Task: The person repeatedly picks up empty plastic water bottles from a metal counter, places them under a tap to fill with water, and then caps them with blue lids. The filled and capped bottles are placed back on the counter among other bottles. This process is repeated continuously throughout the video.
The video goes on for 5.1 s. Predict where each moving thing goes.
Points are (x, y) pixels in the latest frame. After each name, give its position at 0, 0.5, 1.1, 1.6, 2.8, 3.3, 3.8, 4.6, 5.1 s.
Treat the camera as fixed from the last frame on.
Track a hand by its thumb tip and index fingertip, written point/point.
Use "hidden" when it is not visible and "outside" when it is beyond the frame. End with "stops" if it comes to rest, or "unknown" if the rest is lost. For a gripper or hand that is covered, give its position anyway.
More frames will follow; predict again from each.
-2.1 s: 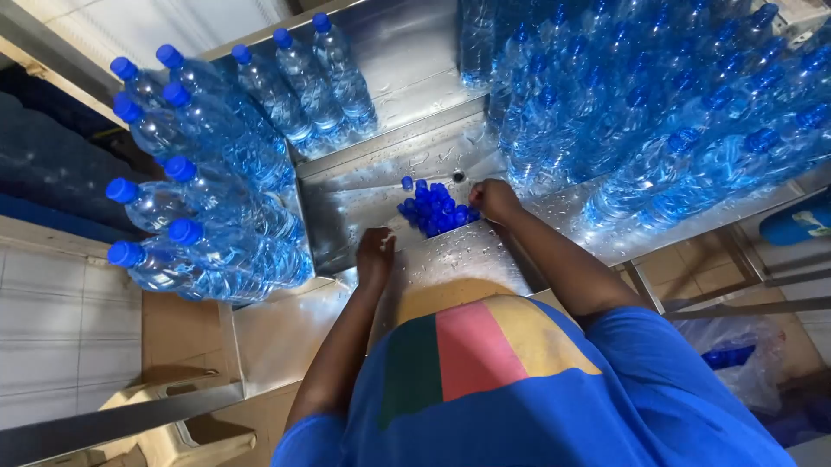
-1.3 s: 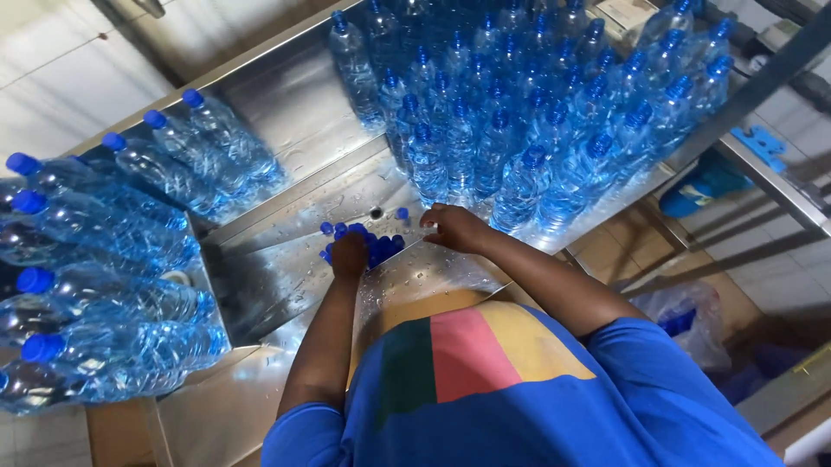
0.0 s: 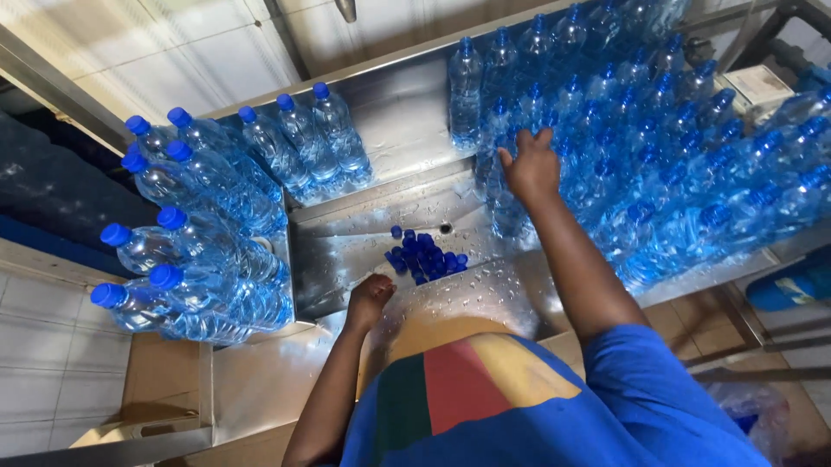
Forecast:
clear blue plastic bottle: (514, 205) (459, 216) (395, 272) (383, 269) (251, 379) (184, 369) (165, 361) stops
clear blue plastic bottle: hidden hidden hidden hidden hidden hidden (478, 184) (495, 169) (436, 215)
blue bottle cap: (525, 140) (460, 189) (448, 210) (439, 227) (189, 382) (122, 370) (105, 358) (93, 359) (93, 359)
left hand: (394, 285)/(390, 282) (384, 275)/(392, 276) (362, 286)/(390, 286) (323, 299)/(321, 291) (296, 383)/(248, 369) (232, 354)/(171, 372) (220, 354)/(154, 366) (224, 359)/(159, 399) (339, 302)/(346, 297)
right hand: (500, 152)/(519, 146) (463, 195)/(462, 190) (402, 209)/(413, 207) (445, 214)/(442, 209) (238, 356)/(272, 351) (354, 286)/(366, 285) (378, 260)/(382, 255) (489, 121)/(500, 115) (436, 179)/(443, 178)

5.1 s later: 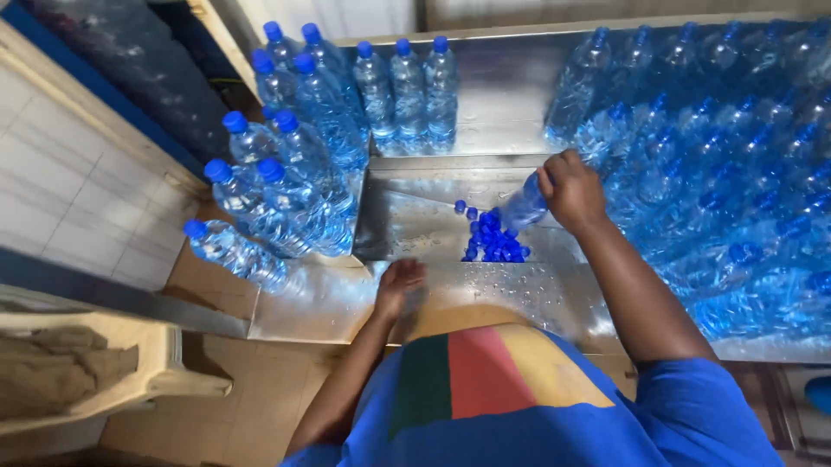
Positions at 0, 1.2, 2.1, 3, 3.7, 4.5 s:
clear blue plastic bottle: (525, 205) (446, 262) (268, 327) (239, 307) (219, 304) (219, 304)
clear blue plastic bottle: hidden hidden hidden (582, 164) (584, 162) (496, 200)
blue bottle cap: hidden (524, 238) (208, 317) (190, 286) (168, 281) (168, 281)
left hand: (399, 259)/(407, 256) (386, 267)/(377, 260) (313, 333)/(287, 322) (272, 316)/(240, 331) (386, 276)/(384, 275) (390, 264)/(392, 265)
right hand: (540, 170)/(547, 171) (518, 195)/(510, 214) (241, 303)/(292, 292) (445, 247)/(445, 244) (574, 115)/(593, 102) (516, 170)/(520, 171)

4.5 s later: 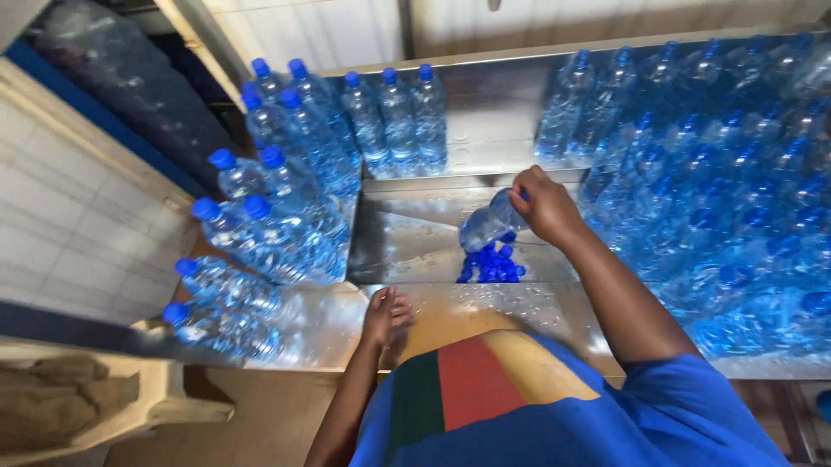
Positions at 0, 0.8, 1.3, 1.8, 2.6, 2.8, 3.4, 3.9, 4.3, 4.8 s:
clear blue plastic bottle: (492, 223) (393, 302) (355, 315) (280, 336) (254, 301) stops
clear blue plastic bottle: (564, 106) (564, 106) (564, 106) (564, 106) (564, 106) (564, 106) (559, 125) (562, 116) (538, 111) (402, 298)
blue bottle cap: (522, 195) (456, 276) (423, 275) (246, 314) (212, 283) stops
left hand: (391, 286)/(393, 286) (343, 315)/(333, 307) (299, 343)/(282, 329) (299, 349)/(273, 337) (336, 329)/(320, 316) (369, 313)/(367, 303) (399, 290)/(399, 283) (391, 292)/(393, 287) (393, 297)/(392, 297) (341, 311)/(354, 310)
right hand: (511, 193)/(516, 194) (446, 255)/(456, 268) (419, 253)/(429, 276) (243, 323)/(245, 308) (453, 252)/(457, 254) (456, 242)/(460, 232) (560, 85)/(567, 75) (578, 51)/(582, 58) (531, 108)/(532, 94) (449, 242)/(430, 243)

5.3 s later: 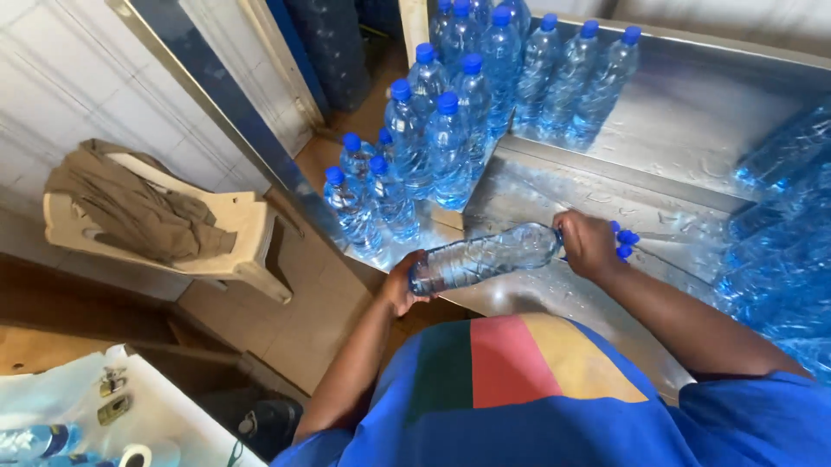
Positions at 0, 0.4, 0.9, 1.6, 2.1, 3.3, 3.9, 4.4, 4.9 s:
clear blue plastic bottle: (483, 258) (450, 266) (421, 242) (428, 218) (418, 206) stops
clear blue plastic bottle: (786, 149) (786, 149) (786, 149) (786, 149) (786, 149) (667, 191) (568, 266) stops
blue bottle cap: (560, 237) (519, 248) (430, 202) (418, 182) (400, 179) stops
left hand: (419, 246)/(432, 265) (394, 248)/(410, 270) (439, 275)/(414, 240) (426, 244)/(405, 239) (495, 253)/(487, 245) (575, 238)/(571, 218) (581, 285)/(579, 234) (579, 285)/(578, 246) (580, 281)/(580, 249)
right hand: (563, 218)/(551, 221) (529, 246)/(530, 239) (430, 210)/(459, 211) (574, 239)/(582, 239) (572, 247)/(577, 247) (717, 148)/(743, 144) (557, 227)/(587, 220) (534, 209)/(564, 197) (539, 209)/(566, 195)

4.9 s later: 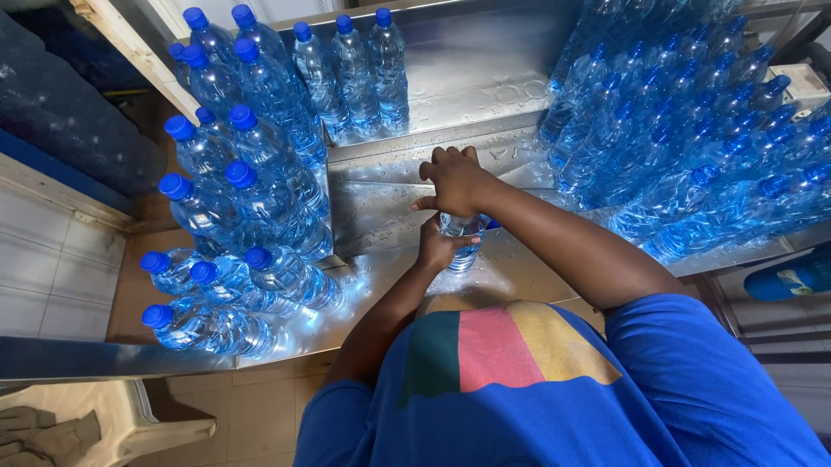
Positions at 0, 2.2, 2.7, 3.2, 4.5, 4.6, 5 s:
clear blue plastic bottle: (461, 233) (442, 44) (439, 47) (435, 49) (440, 214) (443, 216) (410, 272)
blue bottle cap: hidden hidden hidden hidden (460, 188) (465, 188) (470, 246)
left hand: (480, 244)/(463, 216) (482, 41)/(424, 10) (478, 43)/(425, 15) (472, 48)/(417, 18) (461, 233)/(431, 206) (465, 234)/(438, 208) (441, 279)/(431, 246)

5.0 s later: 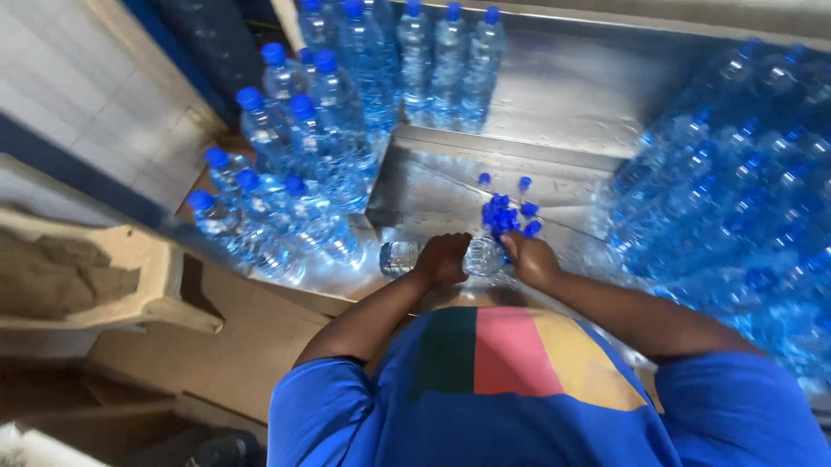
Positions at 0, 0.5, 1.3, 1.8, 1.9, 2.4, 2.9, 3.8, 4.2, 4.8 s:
clear blue plastic bottle: (441, 258) (424, 273) (294, 257) (287, 251) (295, 246) (289, 252) stops
clear blue plastic bottle: hidden hidden hidden (690, 302) (690, 302) (690, 302) (706, 303) (462, 230) (430, 253) (399, 242)
blue bottle cap: (506, 256) (487, 251) (269, 224) (253, 226) stops
blue bottle cap: hidden hidden hidden hidden hidden (640, 247) (603, 232) (536, 207) (496, 219) (450, 203)
left hand: (467, 275)/(470, 242) (446, 271)/(449, 249) (316, 243)/(256, 240) (325, 263)/(267, 259) (343, 260)/(298, 252) (434, 225)/(419, 203) (472, 225)/(466, 209) (396, 222)/(400, 227) (369, 246)/(369, 253) (391, 285)/(360, 260)
right hand: (503, 238)/(509, 244) (490, 237)/(496, 261) (387, 327)/(376, 299) (497, 240)/(486, 238) (493, 240)/(484, 243) (622, 243)/(635, 240) (717, 270)/(735, 272) (534, 206)/(539, 194) (492, 224)/(492, 216) (441, 194)/(454, 213)

